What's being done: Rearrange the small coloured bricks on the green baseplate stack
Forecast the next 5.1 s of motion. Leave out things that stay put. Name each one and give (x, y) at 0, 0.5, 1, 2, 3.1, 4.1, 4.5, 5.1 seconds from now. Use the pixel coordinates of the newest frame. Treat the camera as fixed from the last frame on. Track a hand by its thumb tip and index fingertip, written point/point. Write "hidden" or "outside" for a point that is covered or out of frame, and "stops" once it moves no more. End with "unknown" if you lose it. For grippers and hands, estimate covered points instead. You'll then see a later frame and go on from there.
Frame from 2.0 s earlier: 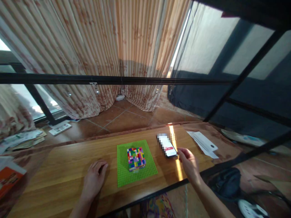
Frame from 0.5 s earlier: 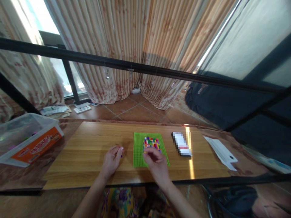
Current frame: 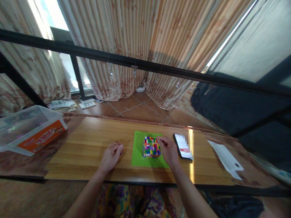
small orange brick: (157, 139) (151, 138) (151, 138) hidden hidden hidden hidden hidden
small white brick: hidden hidden hidden hidden (140, 150) (151, 138) stops
left hand: (123, 147)/(123, 152) (123, 146)/(123, 153) (123, 147)/(123, 153) (118, 144)/(123, 146) stops
right hand: (159, 141)/(156, 139) (154, 139)/(151, 137) (153, 139)/(150, 135) (134, 153)/(129, 151) (141, 152)/(138, 150) (155, 139)/(151, 134) stops

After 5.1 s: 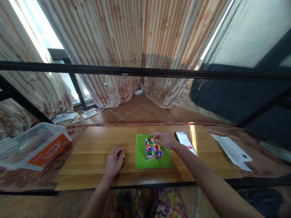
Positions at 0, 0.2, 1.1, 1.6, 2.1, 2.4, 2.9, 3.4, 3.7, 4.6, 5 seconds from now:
small yellow brick: hidden hidden hidden (126, 155) (137, 153) (160, 139) (156, 139) (155, 139) (155, 139) hidden hidden
left hand: (124, 151)/(125, 150) (121, 150)/(124, 148) (115, 148)/(118, 144) (117, 148)/(119, 144) (117, 147)/(119, 145) stops
right hand: (155, 139)/(150, 135) (155, 141)/(151, 135) (125, 155)/(122, 154) (128, 155)/(126, 156) (139, 154)/(138, 156) (162, 140)/(161, 140) (158, 140)/(157, 140) (157, 140)/(156, 140) (157, 140)/(156, 141) (158, 142)/(158, 141) (160, 135)/(159, 134)

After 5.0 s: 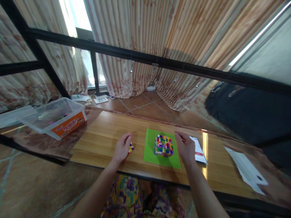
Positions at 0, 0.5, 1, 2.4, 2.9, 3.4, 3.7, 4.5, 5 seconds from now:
small yellow brick: hidden hidden hidden hidden hidden hidden hidden (133, 148) (171, 144)
left hand: (131, 138)/(132, 135) (131, 138)/(132, 136) (132, 139)/(132, 136) (132, 139)/(133, 136) (131, 138)/(133, 136) (124, 135)/(130, 134) (125, 135)/(129, 134) (125, 135)/(129, 134) (128, 136)/(130, 135)
right hand: (175, 135)/(173, 134) (167, 135)/(164, 139) (167, 135)/(166, 141) (167, 140)/(164, 140) (167, 140)/(164, 139) (136, 153)/(132, 151) (132, 153)/(127, 152) (132, 150)/(130, 148) (172, 147)/(170, 143)

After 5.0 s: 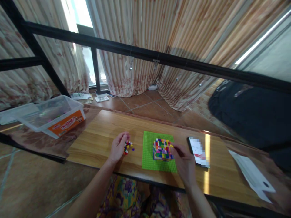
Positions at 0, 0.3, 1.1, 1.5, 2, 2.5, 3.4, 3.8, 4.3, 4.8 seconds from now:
small yellow brick: (171, 146) (174, 142) (168, 141) stops
small purple brick: (133, 149) (133, 149) (133, 149) (133, 149) (133, 149) (133, 149) (160, 147) (175, 141) (171, 142) (171, 142)
right hand: (172, 149)/(171, 145) (176, 144)/(174, 141) (170, 143)/(167, 142) (169, 143)/(167, 143) (170, 145)/(170, 140) (139, 155)/(135, 154) (163, 149)/(160, 146) (177, 143)/(173, 140) (173, 142)/(168, 140) (171, 142)/(168, 140)

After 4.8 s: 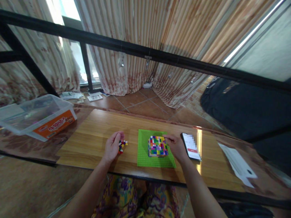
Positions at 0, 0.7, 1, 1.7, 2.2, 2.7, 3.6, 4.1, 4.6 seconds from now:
small yellow brick: hidden hidden hidden hidden hidden (133, 153) (165, 140) stops
right hand: (165, 138)/(162, 137) (165, 139)/(164, 137) (165, 139)/(164, 137) (142, 147)/(139, 146) (125, 147)/(120, 145) (133, 154)/(133, 155) (166, 140)/(165, 139) (165, 140)/(164, 139) (167, 139)/(164, 140)

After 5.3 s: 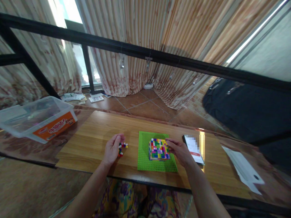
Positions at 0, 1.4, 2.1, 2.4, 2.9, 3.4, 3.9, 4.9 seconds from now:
green baseplate with multicoloured brick stack: (157, 151) (157, 150) (157, 143) stops
small yellow brick: (127, 147) (127, 147) (127, 147) (137, 146) (156, 144) (166, 136) (164, 134) hidden
left hand: (121, 136)/(124, 136) (121, 137)/(124, 136) (114, 136)/(121, 134) (117, 137)/(123, 135) (121, 137)/(124, 136) stops
right hand: (167, 142)/(165, 141) (152, 153)/(169, 140) (131, 152)/(127, 150) (128, 148)/(127, 149) (156, 146)/(155, 144) (168, 136)/(166, 135) (166, 134)/(164, 134) unknown

